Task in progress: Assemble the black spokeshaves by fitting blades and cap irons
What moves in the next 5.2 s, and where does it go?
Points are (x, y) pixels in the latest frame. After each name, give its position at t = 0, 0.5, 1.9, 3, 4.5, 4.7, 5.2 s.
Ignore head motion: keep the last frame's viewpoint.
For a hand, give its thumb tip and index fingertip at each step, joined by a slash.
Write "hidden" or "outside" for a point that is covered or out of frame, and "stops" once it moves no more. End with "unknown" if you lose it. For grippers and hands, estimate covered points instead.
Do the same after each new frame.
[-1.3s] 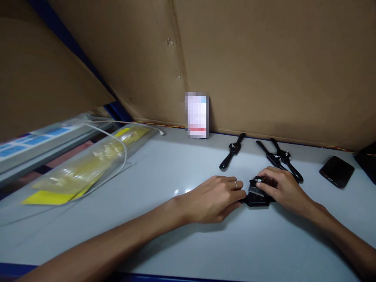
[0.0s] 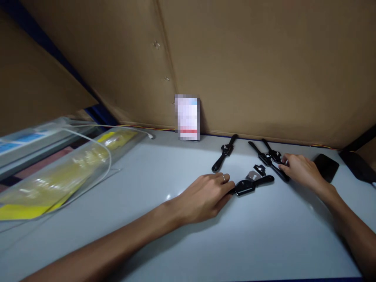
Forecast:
black spokeshave: (246, 186) (235, 173) (227, 164) stops
black spokeshave: (275, 156) (279, 156) (245, 204) stops
left hand: (228, 193)/(228, 195) (222, 183)/(221, 184) (233, 206)/(241, 201) stops
right hand: (282, 166)/(285, 166) (283, 163)/(289, 169) (252, 199)/(250, 204) (255, 196)/(249, 206) (258, 200)/(253, 210) (259, 196)/(258, 210) (260, 200)/(258, 213)

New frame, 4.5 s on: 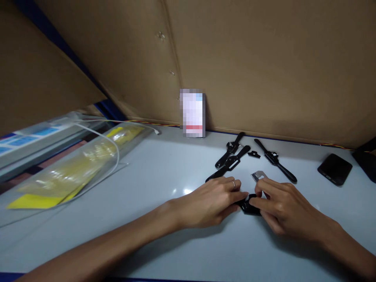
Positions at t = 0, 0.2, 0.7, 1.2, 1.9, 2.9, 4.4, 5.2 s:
black spokeshave: (250, 205) (251, 205) (251, 205) (251, 205) (251, 205) (251, 204) (251, 196) (235, 167)
black spokeshave: (271, 157) (271, 157) (271, 157) (271, 157) (271, 157) (271, 157) (271, 157) (280, 159)
black cap iron: hidden (252, 200) (251, 200) (252, 200) (251, 200) (253, 199) (270, 171) (270, 171)
left hand: (238, 206)/(245, 203) (237, 206)/(247, 201) (237, 206)/(247, 201) (237, 206)/(246, 201) (237, 206)/(245, 202) (237, 206)/(245, 202) (236, 197)/(243, 194) (224, 172)/(227, 167)
right hand: (265, 200)/(259, 210) (266, 196)/(264, 210) (266, 200)/(264, 214) (265, 200)/(262, 215) (260, 198)/(254, 209) (253, 197)/(253, 199) (283, 160)/(281, 162) (288, 166)/(288, 167)

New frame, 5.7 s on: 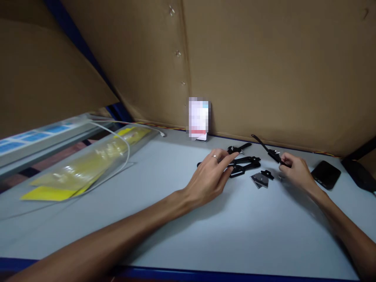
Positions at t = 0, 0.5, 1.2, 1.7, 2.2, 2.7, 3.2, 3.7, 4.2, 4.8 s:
black spokeshave: (274, 156) (240, 204) (245, 199) (245, 201) (244, 202) (247, 201) stops
left hand: (229, 166)/(240, 154) (233, 177)/(240, 179) (240, 210)/(228, 204) (240, 217)/(234, 209) (240, 215)/(233, 205) (240, 212)/(230, 199) stops
right hand: (281, 167)/(284, 166) (263, 208)/(256, 205) (248, 197)/(257, 204) (248, 198)/(255, 208) (251, 199)/(253, 204) (261, 192)/(246, 195) (263, 195)/(251, 206) (263, 192)/(247, 199) (265, 191)/(253, 199) (257, 195)/(243, 205)

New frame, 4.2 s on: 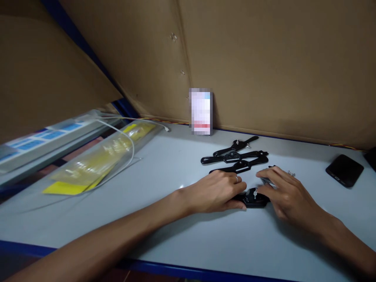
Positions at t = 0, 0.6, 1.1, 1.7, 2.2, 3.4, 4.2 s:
black cap iron: (254, 195) (254, 193) (253, 193) (252, 193) (252, 193) (252, 191) (257, 187)
right hand: (274, 189)/(261, 196) (265, 193)/(250, 203) (261, 194)/(253, 203) (257, 192)/(248, 192) (261, 191)/(252, 199) (259, 191)/(250, 200) (255, 189)/(249, 184)

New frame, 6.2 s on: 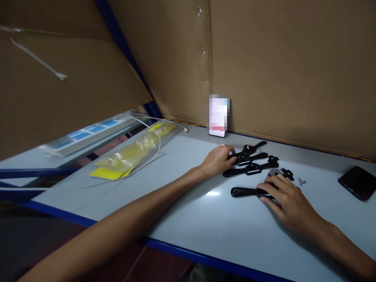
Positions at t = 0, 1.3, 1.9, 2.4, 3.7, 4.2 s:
black spokeshave: (264, 193) (268, 176) (271, 174) stops
black spokeshave: (249, 150) (258, 145) (275, 202) (273, 199) (269, 197) (270, 197)
left hand: (233, 157)/(233, 156) (241, 154)/(234, 157) (260, 201)/(248, 195) (260, 208)/(251, 203) (255, 202)/(246, 197) (255, 202)/(246, 197)
right hand: (263, 195)/(255, 190) (272, 184)/(270, 189) (293, 165)/(304, 180) (272, 194)/(284, 206) (280, 194)/(270, 201) (283, 192)/(272, 196)

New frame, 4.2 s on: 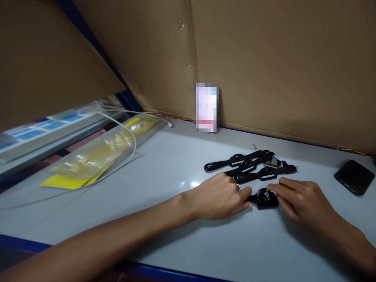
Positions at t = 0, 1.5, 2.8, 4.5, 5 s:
black spokeshave: (266, 199) (265, 198) (267, 203) (232, 146) (228, 149)
black cap iron: (266, 195) (265, 193) (285, 197) stops
left hand: (250, 204)/(240, 198) (250, 202)/(240, 197) (251, 207)/(239, 198) (223, 150)/(214, 153) (252, 180)/(252, 161)
right hand: (280, 193)/(268, 196) (264, 194)/(261, 190) (277, 174)/(280, 184) unknown

